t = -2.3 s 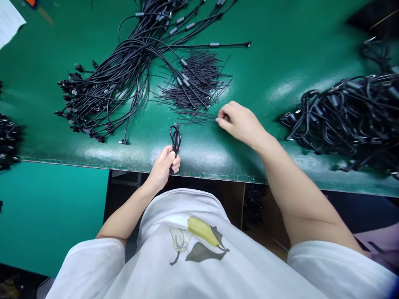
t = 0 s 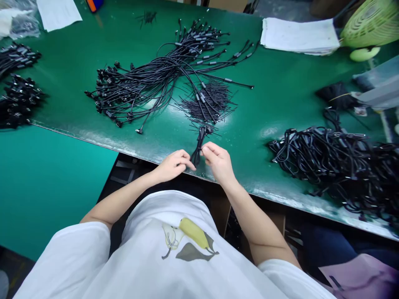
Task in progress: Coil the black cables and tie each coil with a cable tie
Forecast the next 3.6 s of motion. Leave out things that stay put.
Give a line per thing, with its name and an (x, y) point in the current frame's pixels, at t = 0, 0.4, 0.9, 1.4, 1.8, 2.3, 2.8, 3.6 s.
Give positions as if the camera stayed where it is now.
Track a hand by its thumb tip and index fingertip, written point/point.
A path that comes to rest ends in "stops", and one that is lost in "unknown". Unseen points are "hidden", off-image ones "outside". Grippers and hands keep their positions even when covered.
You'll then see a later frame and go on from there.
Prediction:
black cable: (199, 148) (197, 147) (202, 145) (202, 145) (202, 147) (204, 147) (200, 156) (196, 159)
left hand: (187, 163)/(196, 169) (188, 169)/(194, 175) (194, 157)/(199, 148) (198, 153)/(199, 152) (204, 157)/(200, 159) (201, 166)/(201, 148) (203, 160)/(202, 164) (196, 164)/(187, 164)
right hand: (198, 150)/(200, 159) (198, 148)/(201, 157) (199, 151)/(198, 162) (212, 139)/(215, 147) (218, 143)/(211, 141) (212, 141)/(212, 140) (211, 153)/(201, 149) (204, 159)/(202, 158)

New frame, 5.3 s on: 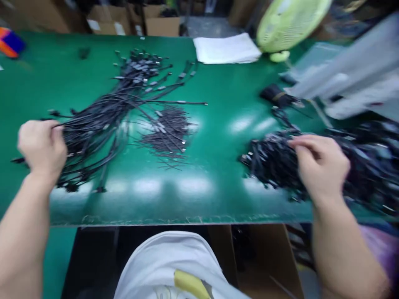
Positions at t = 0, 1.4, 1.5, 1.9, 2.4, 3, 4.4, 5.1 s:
black cable: hidden (82, 228) (100, 216) (130, 204) (111, 185) (110, 215) (156, 215) (168, 237)
left hand: (58, 125)/(59, 125) outside/(24, 217) (70, 229)/(86, 218) (90, 243)/(106, 242) (54, 210)/(66, 224) (87, 227)/(103, 192) (171, 235)/(157, 229) (164, 229)/(175, 242)
right hand: (295, 141)/(286, 145) (129, 193)/(137, 187) (123, 210)/(133, 201) (176, 174)/(181, 164) (206, 160)/(197, 150) (176, 236)/(174, 244) (155, 220)/(144, 211) (164, 205)/(161, 207)

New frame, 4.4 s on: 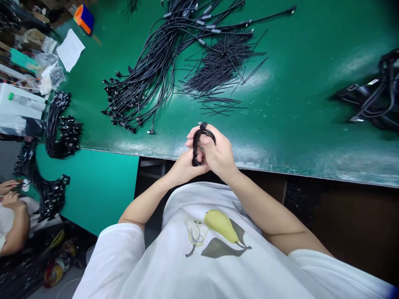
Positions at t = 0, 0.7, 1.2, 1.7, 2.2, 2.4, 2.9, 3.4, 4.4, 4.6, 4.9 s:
black cable: (200, 144) (210, 158) (221, 154) (225, 155) (226, 145) (197, 136) (214, 136) (208, 138) (191, 136) (205, 129) (203, 151)
black cable tie: hidden hidden hidden hidden hidden (234, 105) (222, 140) (214, 139) (198, 138) (205, 132) (203, 140)
left hand: (212, 166)/(199, 160) (207, 151)/(216, 172) (222, 158)/(222, 168) (225, 150)/(232, 169) (220, 152)/(217, 166) (203, 140)/(202, 151) (211, 138)/(215, 134) (204, 148)/(212, 144) (196, 142)/(200, 139) (203, 156)/(214, 155) (200, 154)/(209, 159)
right hand: (200, 133)/(190, 136) (210, 119)/(206, 135) (223, 114)/(219, 129) (242, 96)/(229, 129) (224, 109)/(219, 125) (243, 103)/(248, 102) (228, 138)/(224, 138) (203, 156)/(199, 155) (201, 138)/(207, 147) (205, 136)/(213, 146) (202, 146)/(211, 156)

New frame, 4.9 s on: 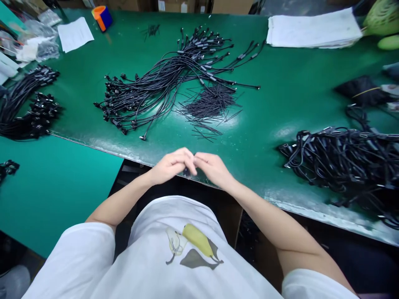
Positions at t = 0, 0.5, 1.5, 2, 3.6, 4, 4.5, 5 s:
black cable: (192, 164) (188, 166) (195, 156) (196, 151) hidden hidden hidden hidden
black cable tie: (194, 155) (189, 165) hidden hidden hidden hidden hidden hidden
left hand: (190, 166)/(197, 173) (193, 166)/(192, 173) (195, 155)/(196, 150) (190, 153)/(191, 141) (143, 112)/(144, 115) (141, 86)/(143, 85) (145, 98)/(148, 96) (146, 107)/(148, 105)
right hand: (192, 161)/(197, 170) (191, 165)/(196, 171) (201, 160)/(203, 158) (203, 155)/(200, 159) (257, 125)/(248, 123) (191, 118)/(190, 121) (163, 67)/(165, 66) (167, 73)/(169, 78)

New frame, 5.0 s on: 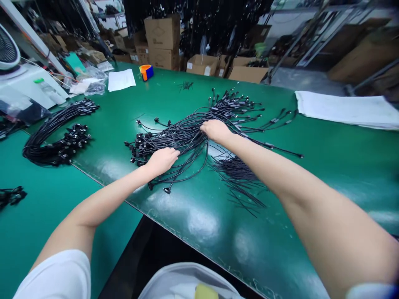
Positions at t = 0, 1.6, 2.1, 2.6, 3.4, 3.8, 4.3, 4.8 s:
black cable: hidden (256, 193) (314, 198) (233, 269) (234, 220) (228, 210) (274, 279) (268, 257)
left hand: (177, 156)/(178, 152) (173, 120)/(176, 123) (161, 158)/(154, 163) (224, 222)/(229, 208) (231, 250)/(224, 243) (223, 213)/(222, 215) (295, 298)/(269, 287) (254, 257)/(241, 266)
right hand: (204, 127)/(204, 130) outside outside outside (332, 238)/(325, 231) (310, 282)/(308, 267) (298, 283)/(271, 252) (309, 269)/(268, 262)

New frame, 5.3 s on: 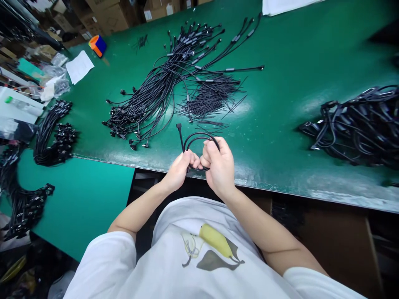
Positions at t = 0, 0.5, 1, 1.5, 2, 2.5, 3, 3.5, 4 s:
black cable: (199, 144) (200, 173) (203, 176) (212, 174) (209, 173) (209, 169) (211, 176) (212, 166) (206, 155)
left hand: (189, 150)/(192, 164) (203, 194)/(194, 184) (205, 198)/(201, 185) (200, 181)/(206, 187) (212, 189)/(210, 182) (215, 173)/(210, 187) (211, 174)/(213, 186) (217, 167)/(213, 175) (199, 160)/(197, 169)
right hand: (207, 140)/(207, 146) (223, 162)/(213, 183) (206, 169)/(216, 177) (220, 162)/(230, 167) (213, 147)/(212, 156) (205, 136)/(207, 144) (216, 137)/(214, 151) (214, 134)/(215, 138) (215, 132)/(214, 140)

